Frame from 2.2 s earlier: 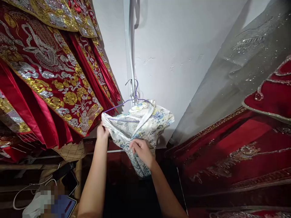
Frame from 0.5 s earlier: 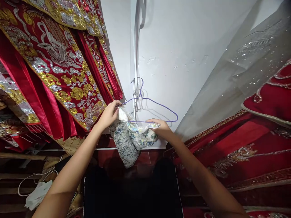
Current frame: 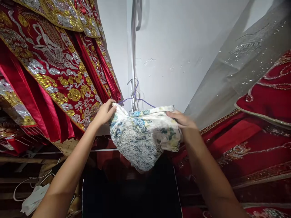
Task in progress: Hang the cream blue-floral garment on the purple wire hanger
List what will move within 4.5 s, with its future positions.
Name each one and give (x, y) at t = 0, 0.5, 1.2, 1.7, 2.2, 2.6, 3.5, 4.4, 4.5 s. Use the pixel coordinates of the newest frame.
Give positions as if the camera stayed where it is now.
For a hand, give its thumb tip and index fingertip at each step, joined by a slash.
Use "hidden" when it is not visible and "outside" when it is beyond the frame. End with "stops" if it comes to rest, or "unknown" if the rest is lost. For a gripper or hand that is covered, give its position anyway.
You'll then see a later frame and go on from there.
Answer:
cream blue-floral garment: (141, 136) (144, 150) (128, 139) (139, 138) (131, 130) (130, 127) (135, 129) (130, 128) (130, 127)
purple wire hanger: (137, 102) (133, 109) (118, 105) (130, 102) stops
left hand: (116, 107)/(117, 104) (129, 103)/(133, 101) (115, 95)/(114, 89) (122, 117)/(116, 115) (124, 124)/(123, 124) (131, 141)/(131, 135) (134, 143)/(136, 144) (116, 102)/(120, 104) (102, 104)/(105, 105)
right hand: (162, 115)/(159, 116) (142, 131)/(139, 128) (156, 101)/(151, 105) (168, 110)/(163, 111) unknown

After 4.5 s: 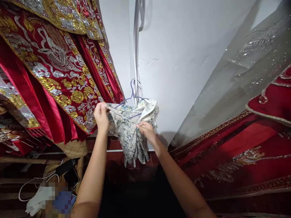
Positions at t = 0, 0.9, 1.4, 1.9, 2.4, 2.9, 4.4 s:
cream blue-floral garment: (133, 129) (144, 152) (138, 146) (136, 138) (128, 138) (142, 139) (137, 128)
purple wire hanger: (133, 104) (133, 104) (133, 104) (138, 109) (139, 109) (140, 102) hidden
left hand: (105, 105)/(108, 107) (141, 131)/(143, 122) (124, 142)/(119, 147) (108, 127)/(110, 126) (113, 114)/(114, 113) (117, 110)/(121, 108) unknown
right hand: (136, 124)/(140, 127) (139, 144)/(137, 140) (143, 118)/(139, 114) (149, 120)/(147, 122) (143, 126)/(142, 127) (161, 114)/(163, 107) (162, 98)/(148, 98)

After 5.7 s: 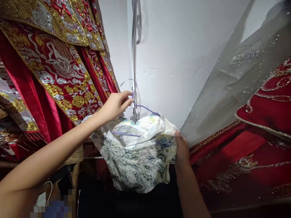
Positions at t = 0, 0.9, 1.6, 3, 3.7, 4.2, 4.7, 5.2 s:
cream blue-floral garment: (139, 151) (142, 140) (130, 134) (137, 140) (135, 136) (148, 147) (133, 137) (131, 134)
purple wire hanger: (135, 115) (134, 112) (134, 112) (134, 112) (134, 112) (144, 120) (132, 113) (132, 113)
left hand: (134, 101)/(135, 98) (130, 135)/(128, 138) (134, 149)/(133, 148) (131, 117)/(133, 115) (134, 143)/(137, 142) (125, 114)/(127, 111) (110, 113)/(111, 116) (106, 119)/(107, 117)
right hand: (177, 131)/(172, 130) (174, 132)/(171, 131) (131, 153)/(133, 157) (141, 123)/(141, 115) (151, 107)/(150, 111) (185, 145)/(183, 150) (154, 145)/(159, 150) (146, 145)/(149, 149)

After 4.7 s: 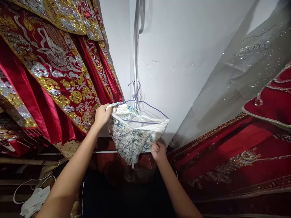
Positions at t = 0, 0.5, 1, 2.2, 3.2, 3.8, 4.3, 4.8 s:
cream blue-floral garment: (134, 132) (132, 130) (139, 132) (137, 151) (130, 139) (124, 139) (137, 138) (146, 133)
purple wire hanger: (138, 111) (138, 111) (138, 111) (138, 111) (140, 110) (134, 113) (141, 103) (139, 102)
left hand: (111, 108)/(112, 112) (107, 115)/(108, 113) (112, 120)/(115, 116) (129, 149)/(129, 152) (100, 120)/(109, 114) (96, 113)/(103, 113) (116, 109)/(121, 108) (121, 107)/(122, 108)
right hand: (155, 140)/(160, 145) (147, 140)/(150, 143) unknown

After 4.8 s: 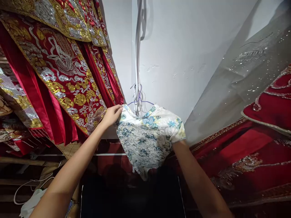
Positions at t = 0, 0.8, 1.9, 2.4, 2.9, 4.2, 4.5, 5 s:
cream blue-floral garment: (146, 136) (125, 174) (136, 139) (135, 135) (135, 135) (133, 138) (137, 158) (136, 155)
purple wire hanger: (140, 105) (122, 134) (137, 113) (129, 110) stops
left hand: (122, 110)/(123, 111) (127, 131)/(130, 131) (139, 101)/(134, 106) (130, 157)/(129, 150) (138, 156)/(137, 160) (109, 137)/(112, 135) (133, 141)/(135, 142) (129, 157)/(128, 160)
right hand: (162, 114)/(160, 113) (152, 176)/(142, 156) (134, 138)/(134, 148) (135, 152)/(136, 159) (138, 119)/(139, 125) (135, 149)/(136, 158) (141, 143)/(136, 149) (141, 126)/(139, 117)

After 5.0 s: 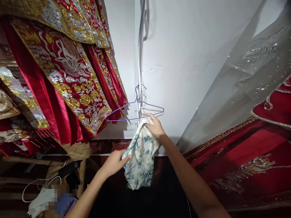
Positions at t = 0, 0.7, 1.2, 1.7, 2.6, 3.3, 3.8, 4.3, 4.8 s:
cream blue-floral garment: (141, 154) (135, 143) (146, 135) (143, 141) (126, 179) (148, 144) (148, 134) (143, 139) (133, 138)
purple wire hanger: (136, 110) (149, 116) (139, 106) (139, 106) (138, 142) (149, 105) (143, 109) stops
left hand: (133, 156)/(133, 159) (124, 121)/(127, 117) (118, 109)/(118, 110) (115, 110)/(114, 113) (140, 122)/(134, 140) (126, 125)/(122, 115) (130, 125)/(129, 126) (128, 145)/(128, 138) (128, 151)/(128, 142)
right hand: (145, 125)/(142, 117) (154, 134)/(149, 132) unknown

